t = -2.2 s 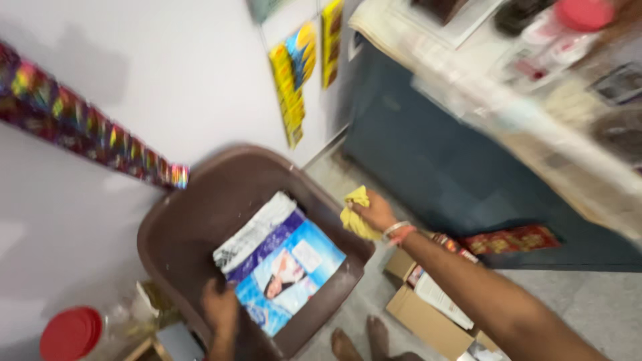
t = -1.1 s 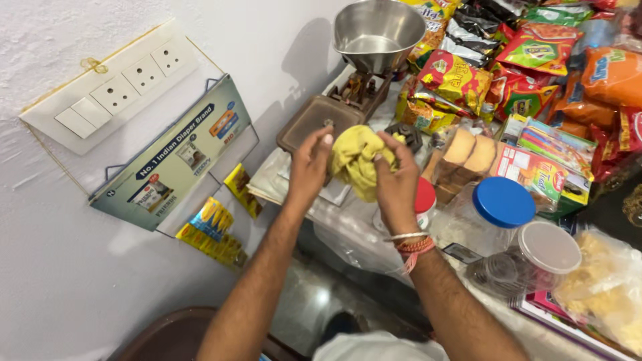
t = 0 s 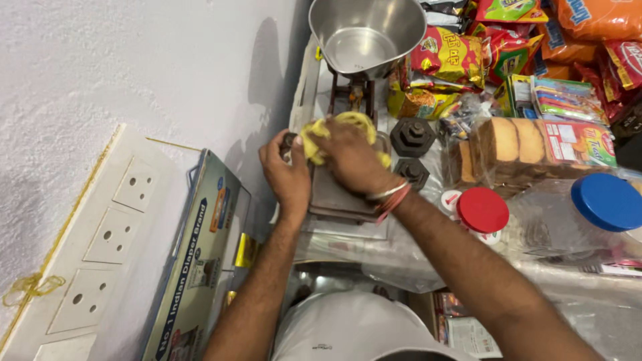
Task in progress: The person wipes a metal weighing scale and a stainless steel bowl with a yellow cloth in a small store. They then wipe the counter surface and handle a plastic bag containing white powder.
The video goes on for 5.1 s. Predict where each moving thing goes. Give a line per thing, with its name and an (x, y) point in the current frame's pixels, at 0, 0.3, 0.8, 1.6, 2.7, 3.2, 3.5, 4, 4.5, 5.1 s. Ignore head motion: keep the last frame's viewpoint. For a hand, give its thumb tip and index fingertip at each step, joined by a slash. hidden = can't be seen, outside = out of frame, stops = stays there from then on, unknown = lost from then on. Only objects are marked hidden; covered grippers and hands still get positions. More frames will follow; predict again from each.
yellow cloth: (339, 135) (371, 149) (342, 201) (378, 171) (452, 57) (363, 60) (354, 66) (348, 63) (341, 51) (314, 62)
stainless steel scale bowl: (366, 32) (366, 32) (366, 32) (366, 32) (366, 22) outside outside outside outside outside
small metal weight: (287, 143) (294, 141) (280, 142) (309, 152) (339, 165) stops
left hand: (301, 141)/(290, 134) (304, 140)/(293, 132) (295, 136)/(284, 130) (324, 152)/(311, 143) (371, 63)/(352, 58) (360, 50)/(304, 2) outside (293, 10)/outside (283, 6)/outside (270, 25)/outside
right hand: (329, 159)/(316, 136) (372, 170)/(356, 140) (342, 228)/(327, 218) (381, 170)/(375, 156) (465, 38)/(492, 18) (390, 84)/(381, 54) (388, 91)/(370, 65) (361, 67)/(352, 36) (356, 44)/(349, 12) (324, 63)/(320, 38)

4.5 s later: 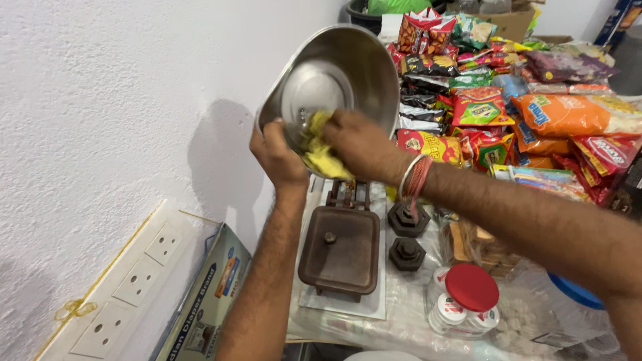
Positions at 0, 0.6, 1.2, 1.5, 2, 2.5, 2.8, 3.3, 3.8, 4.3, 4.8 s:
yellow cloth: (323, 148) (303, 156) (328, 163) (336, 148) (327, 173) (356, 123) (379, 112) (364, 143) (353, 123) (363, 55) (361, 65)
stainless steel scale bowl: (331, 97) (309, 109) (328, 108) (326, 123) (329, 114) (358, 85) (359, 94) (362, 103) (342, 94) (365, 117) (358, 122)
left hand: (277, 124)/(285, 112) (263, 136)/(264, 106) (268, 130)/(278, 119) (293, 142)/(293, 123) (274, 119)/(281, 108) (348, 114)/(284, 70) (326, 141)/(330, 126) (338, 160)/(339, 163) (311, 105)/(329, 121) (320, 133)/(334, 155) (303, 129)/(338, 137)
right hand: (333, 144)/(327, 125) (309, 156)/(307, 141) (340, 192)/(321, 159) (361, 183)/(326, 167) (350, 210)/(324, 167) (374, 158)/(347, 138) (405, 143)/(383, 132) (385, 166)/(369, 155) (344, 172)/(353, 118) (360, 82)/(358, 38) (349, 99)/(364, 55)

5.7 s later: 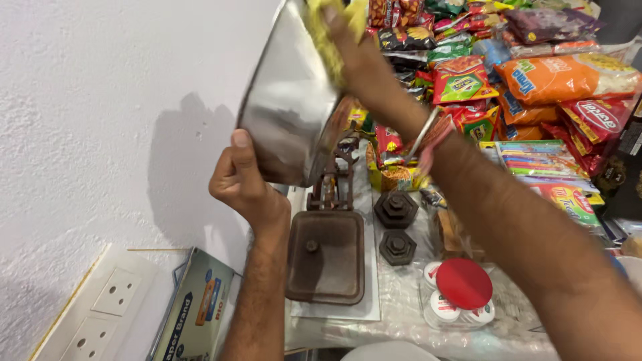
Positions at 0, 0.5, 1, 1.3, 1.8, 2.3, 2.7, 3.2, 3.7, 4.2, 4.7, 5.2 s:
yellow cloth: (335, 30) (331, 107) (348, 68) (312, 152) (394, 109) (345, 100) (378, 114) (398, 111) (318, 120) (373, 88) (355, 146) (362, 155)
stainless steel scale bowl: (296, 100) (248, 78) (280, 104) (256, 90) (304, 128) (304, 176) (316, 160) (309, 158) (346, 123) (315, 152) (292, 119) (303, 100)
left hand: (237, 138)/(257, 181) (218, 152)/(252, 125) (225, 165)/(255, 153) (220, 166)/(267, 139) (222, 164)/(249, 150) (259, 161)/(264, 206) (229, 197)/(248, 222) (248, 169)/(209, 141) (275, 148)/(267, 186) (201, 186)/(245, 226) (216, 216)/(249, 167) (345, 185)/(334, 162)
right hand: (332, 29)/(313, 40) (331, 105)/(319, 92) (328, 76)/(330, 39) (288, 184)/(329, 133) (396, 120)/(375, 106) (323, 135)/(350, 73) (375, 116)/(345, 108) (385, 109)/(367, 112) (297, 172)/(314, 124) (374, 78)/(333, 87) (370, 122)/(325, 117) (373, 141)/(343, 145)

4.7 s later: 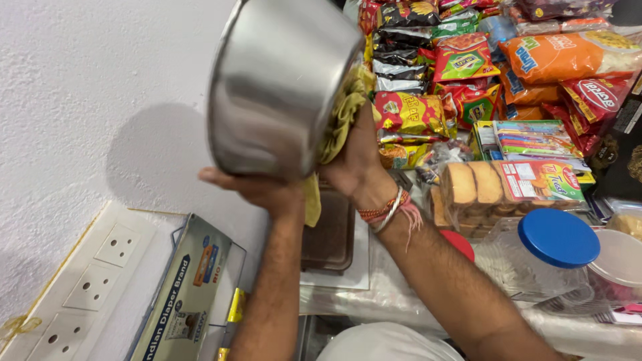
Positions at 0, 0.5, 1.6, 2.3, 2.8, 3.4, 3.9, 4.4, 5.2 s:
yellow cloth: (343, 115) (350, 124) (354, 69) (327, 109) (297, 92) (291, 110) (383, 41) (395, 66) (409, 86)
stainless steel scale bowl: (281, 85) (291, 65) (276, 115) (309, 180) (316, 166) (302, 103) (300, 88) (306, 105) (307, 85)
left hand: (206, 176)/(240, 134) (326, 146)/(320, 128) (217, 132)/(266, 127) (319, 149)/(325, 139) (288, 124)/(299, 146) (245, 113)/(301, 125) (270, 109)/(281, 145) (215, 107)/(246, 100) (231, 138)/(259, 111)
right hand: (358, 90)/(314, 85) (361, 110)/(332, 114) (343, 68)/(337, 57) (320, 39)/outside (320, 115)/(297, 69) (303, 142)/(283, 103) (363, 36)/(330, 48) (391, 87)/(376, 74) (400, 92)/(389, 79)

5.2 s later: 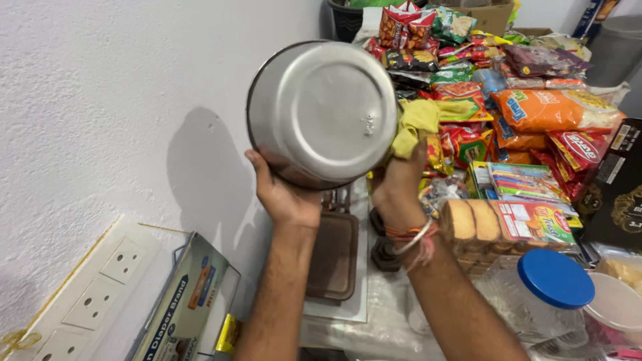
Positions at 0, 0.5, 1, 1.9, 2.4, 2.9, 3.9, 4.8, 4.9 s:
yellow cloth: (416, 122) (352, 147) (296, 223) (310, 201) (304, 241) (337, 181) (289, 137) (317, 198) (320, 205)
stainless steel scale bowl: (323, 113) (313, 115) (317, 144) (339, 154) (297, 151) (285, 154) (315, 197) (288, 110) (294, 118)
left hand: (248, 157)/(274, 133) (245, 143)/(272, 136) (272, 157)/(278, 139) (292, 180)/(280, 135) (279, 187)/(242, 139) (252, 179)/(230, 134) (272, 204)/(269, 151) (290, 187)/(221, 158) (294, 187)/(227, 156)
right hand: (408, 127)/(398, 115) (351, 152)/(363, 132) (297, 232)/(297, 207) (299, 153)/(295, 136) (292, 205)/(284, 182) (332, 188)/(329, 168) (279, 163)/(255, 148) (322, 180)/(321, 175) (329, 182)/(332, 172)

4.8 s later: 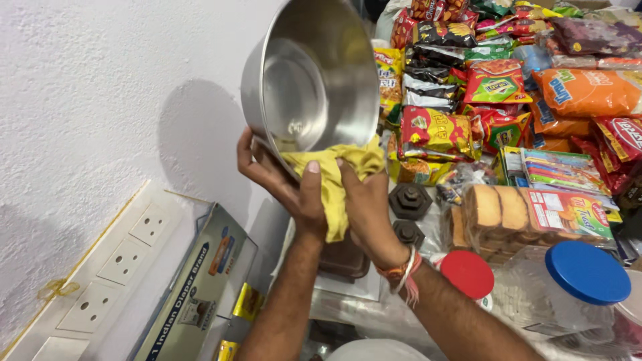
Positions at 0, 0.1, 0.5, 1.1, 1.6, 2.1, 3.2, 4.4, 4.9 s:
yellow cloth: (337, 178) (340, 186) (351, 169) (405, 150) (351, 185) (386, 126) (468, 88) (406, 150) (359, 168)
stainless steel scale bowl: (313, 85) (319, 94) (285, 98) (341, 108) (344, 99) (346, 130) (384, 143) (304, 86) (314, 75)
left hand: (312, 165)/(245, 132) (315, 165)/(250, 131) (260, 161)/(273, 145) (283, 154)/(301, 137) (331, 172)/(356, 166) (334, 191)/(341, 196) (341, 190)/(339, 196) (279, 148)/(265, 147) (288, 124)/(274, 128)
right hand: (344, 161)/(343, 155) (350, 163)/(354, 154) (362, 151)/(365, 141) (416, 138)/(423, 126) (340, 186)/(373, 141) (407, 74)/(401, 40) (429, 92)/(408, 82) (413, 136)/(405, 130) (354, 149)/(351, 136)

